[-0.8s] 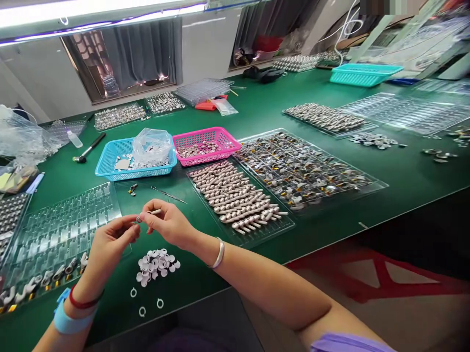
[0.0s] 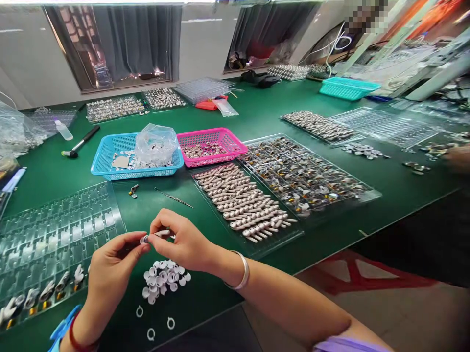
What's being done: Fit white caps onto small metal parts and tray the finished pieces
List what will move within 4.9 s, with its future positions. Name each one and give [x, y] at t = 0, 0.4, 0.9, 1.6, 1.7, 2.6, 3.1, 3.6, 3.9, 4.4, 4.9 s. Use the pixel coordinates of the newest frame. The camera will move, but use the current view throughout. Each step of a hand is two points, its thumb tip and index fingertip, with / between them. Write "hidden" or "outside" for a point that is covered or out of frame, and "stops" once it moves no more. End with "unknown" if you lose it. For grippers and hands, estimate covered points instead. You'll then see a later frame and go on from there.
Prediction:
small silver metal earbud-shaped part: [156, 236] [156, 238] [155, 236] [154, 236] [151, 234] [164, 207] [159, 220] [157, 225] [156, 226] [155, 229] [155, 230]
small round white cap: [143, 241] [146, 241] [146, 241] [142, 241] [140, 240] [145, 229] [147, 223] [146, 230] stops
left hand: [150, 245]/[145, 236] [151, 248]/[147, 240] [147, 247]/[139, 230] [143, 247]/[127, 232] [140, 243]/[126, 227] [169, 235]/[172, 234] [150, 230]/[146, 229] [151, 239]/[147, 229] [151, 239]/[146, 231] stops
right hand: [150, 240]/[155, 242] [150, 242]/[155, 245] [149, 243]/[156, 243] [144, 246]/[147, 243] [146, 244]/[144, 239] [159, 211]/[161, 212] [151, 227]/[157, 224] [151, 230]/[156, 230] [150, 230]/[155, 231] [151, 232]/[155, 234] [149, 234]/[154, 236]

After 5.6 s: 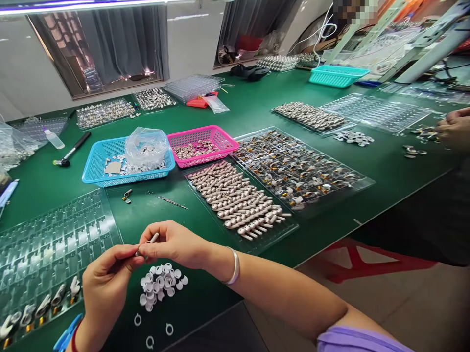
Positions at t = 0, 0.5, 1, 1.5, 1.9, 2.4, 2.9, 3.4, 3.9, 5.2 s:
small silver metal earbud-shaped part: [148, 244] [147, 239] [146, 242] [136, 247] [134, 248] [136, 251] [136, 253] [137, 256] [139, 252] [143, 244]
small round white cap: [137, 253] [137, 244] [137, 248] [133, 248] [132, 248] [135, 251] [135, 253] [135, 256] [138, 252] [133, 240]
left hand: [141, 257]/[136, 254] [137, 249]/[135, 240] [140, 253]/[140, 243] [136, 253]/[133, 246] [135, 252]/[135, 247] [133, 257]/[135, 245] [131, 259]/[133, 257] [131, 261]/[136, 259] [135, 258]/[139, 245] [136, 248]/[136, 241]
right hand: [136, 256]/[143, 251] [137, 248]/[141, 246] [139, 247]/[140, 248] [138, 250]/[136, 250] [135, 251]/[135, 251] [138, 257]/[140, 246] [137, 255]/[137, 247] [137, 258]/[136, 251] [139, 259]/[145, 241] [143, 251]/[140, 242]

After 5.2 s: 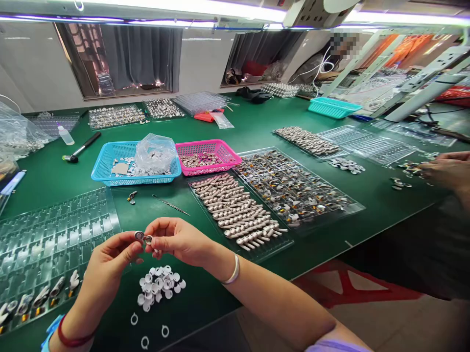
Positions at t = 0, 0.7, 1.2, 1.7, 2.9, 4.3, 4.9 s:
small silver metal earbud-shaped part: [148, 241] [174, 327] outside outside outside outside outside
small round white cap: [139, 236] hidden hidden hidden outside outside outside
left hand: [141, 243]/[140, 238] [168, 329]/[164, 308] outside outside outside outside outside
right hand: [150, 246]/[146, 238] outside/[173, 318] outside outside outside outside outside

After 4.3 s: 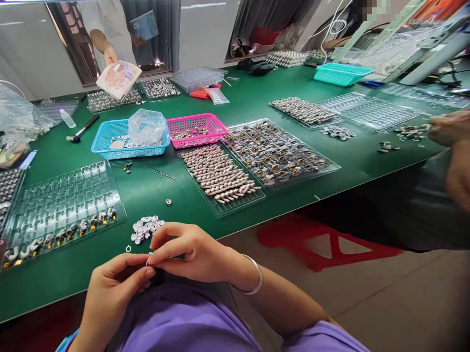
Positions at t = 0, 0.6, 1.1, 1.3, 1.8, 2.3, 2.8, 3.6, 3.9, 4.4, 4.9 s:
small silver metal earbud-shaped part: [151, 263] [151, 262] [150, 258] [150, 260] [152, 262] [152, 266] [152, 270] [155, 275] [156, 275] [157, 281] [157, 282]
small round white cap: [148, 262] [147, 260] [146, 258] [147, 258] [149, 261] [149, 264] [150, 268] [153, 272] [154, 273] [155, 279] [155, 281]
left hand: [154, 273]/[152, 263] [153, 270]/[153, 264] [151, 264]/[149, 260] [151, 262]/[150, 259] [149, 270]/[152, 261] [153, 271]/[152, 275] [153, 270]/[151, 299] [154, 277]/[152, 302] [156, 279]/[156, 304] [157, 286]/[157, 310] [156, 288]/[161, 309]
right hand: [157, 266]/[152, 270] [154, 263]/[154, 268] [158, 261]/[151, 264] [156, 264]/[152, 258] [155, 267]/[151, 266] [158, 268]/[152, 268] [156, 272]/[152, 272] [159, 279]/[152, 273] [160, 277]/[153, 276] [162, 282]/[157, 287] [163, 282]/[157, 290]

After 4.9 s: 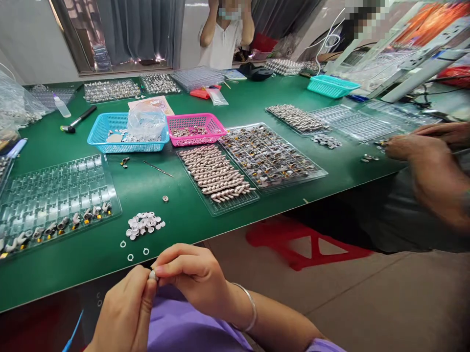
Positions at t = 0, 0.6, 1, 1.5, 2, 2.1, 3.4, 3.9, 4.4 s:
small silver metal earbud-shaped part: [154, 277] [155, 284] [157, 275] [156, 272] [158, 276] [157, 280] [159, 285] [177, 342] [170, 304]
small round white cap: [152, 276] [154, 282] [156, 272] [155, 269] [158, 273] [157, 276] [157, 282] [175, 339] [170, 296]
left hand: [153, 283]/[156, 304] [162, 282]/[158, 315] [160, 271]/[156, 303] [160, 271]/[159, 300] [159, 276]/[158, 303] [160, 276]/[159, 305] [162, 284]/[154, 322] unknown
right hand: [160, 277]/[154, 285] [158, 275]/[162, 292] [158, 272]/[161, 281] [156, 275]/[159, 277] [161, 273]/[160, 283] [160, 277]/[162, 283] [165, 276]/[162, 292] [179, 322]/[180, 342] [174, 302]/[176, 299]

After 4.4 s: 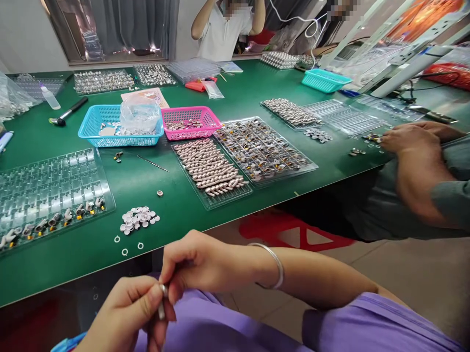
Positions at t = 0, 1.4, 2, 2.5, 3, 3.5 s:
small silver metal earbud-shaped part: [162, 298] [155, 286] [153, 289] [156, 295] [174, 346] [151, 261]
small round white cap: [162, 290] [154, 278] [152, 283] [155, 289] [153, 271] [151, 255]
left hand: [166, 288]/[170, 324] [157, 279]/[157, 309] [155, 287]/[151, 319] [163, 289]/[159, 326] unknown
right hand: [166, 296]/[168, 293] [157, 295]/[158, 279] [157, 293]/[154, 285] [158, 300]/[161, 291] outside/[181, 349] [158, 261]/[152, 252]

